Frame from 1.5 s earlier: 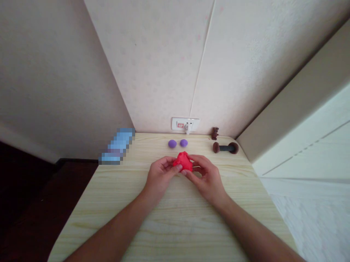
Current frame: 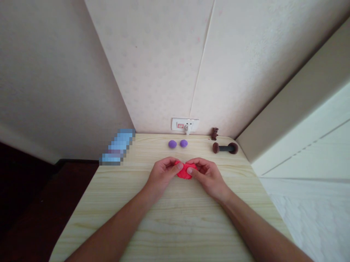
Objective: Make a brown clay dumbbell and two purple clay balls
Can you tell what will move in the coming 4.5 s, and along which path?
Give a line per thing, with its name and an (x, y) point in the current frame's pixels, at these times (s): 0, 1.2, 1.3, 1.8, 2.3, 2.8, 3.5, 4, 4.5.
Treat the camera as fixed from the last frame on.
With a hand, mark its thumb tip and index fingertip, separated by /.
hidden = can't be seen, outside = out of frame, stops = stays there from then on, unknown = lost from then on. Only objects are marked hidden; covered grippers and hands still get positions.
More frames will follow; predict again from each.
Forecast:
left hand: (184, 164)/(183, 165) (186, 169)/(184, 163) (185, 169)/(183, 164) (185, 172)/(183, 161) (188, 174)/(186, 163) (183, 164)/(184, 165) (183, 163)/(186, 164) (189, 170)/(190, 169) (185, 165)/(185, 171)
right hand: (187, 170)/(186, 165) (186, 173)/(183, 172) (187, 173)/(184, 173) (190, 170)/(189, 165) (189, 172)/(188, 165) (195, 164)/(187, 163) (186, 178)/(185, 167) (190, 165)/(189, 172) (183, 179)/(187, 168)

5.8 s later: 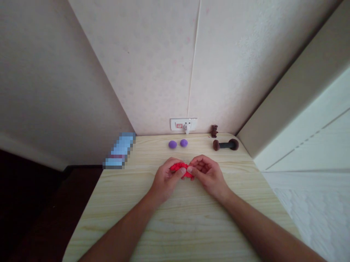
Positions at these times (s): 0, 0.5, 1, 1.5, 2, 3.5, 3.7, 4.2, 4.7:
red clay lump: (182, 170) (181, 172) (180, 171) (181, 179) (181, 174) (182, 169) (182, 169) (182, 164) (183, 169)
left hand: (187, 168)/(186, 169) (182, 166)/(181, 172) (179, 161)/(178, 166) (182, 163)/(181, 173) (180, 159)/(179, 170) (191, 173)/(182, 169) (190, 172)/(181, 165) (183, 162)/(177, 161) (187, 168)/(181, 169)
right hand: (187, 171)/(190, 168) (184, 179)/(184, 171) (184, 183)/(184, 169) (183, 184)/(182, 179) (180, 184)/(181, 174) (188, 172)/(187, 171) (189, 172)/(187, 174) (186, 173)/(189, 161) (182, 178)/(182, 172)

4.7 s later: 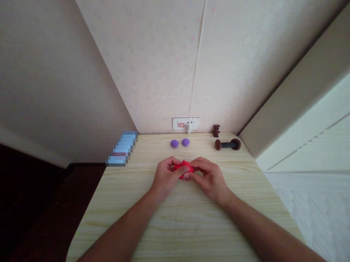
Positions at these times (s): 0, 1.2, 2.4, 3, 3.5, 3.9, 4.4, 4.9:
left hand: (190, 167)/(183, 167) (186, 164)/(188, 167) (189, 167)/(187, 168) (184, 161)/(182, 155) (184, 161)/(181, 159) (191, 170)/(187, 161) (186, 165)/(184, 159) (184, 161)/(185, 158)
right hand: (184, 176)/(185, 171) (190, 170)/(186, 165) (187, 173)/(186, 170) (188, 170)/(189, 161) (192, 165)/(191, 157) (192, 167)/(193, 159) (193, 166)/(193, 164) (187, 172)/(191, 171)

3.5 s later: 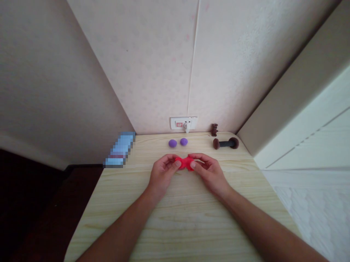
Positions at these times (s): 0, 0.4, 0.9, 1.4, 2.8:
left hand: (182, 161)/(179, 159) (188, 170)/(184, 161) (184, 165)/(182, 159) (182, 161)/(183, 158) (187, 168)/(187, 163)
right hand: (189, 165)/(189, 157) (190, 167)/(191, 159) (191, 166)/(191, 163) (184, 172)/(189, 171) (186, 169)/(186, 166)

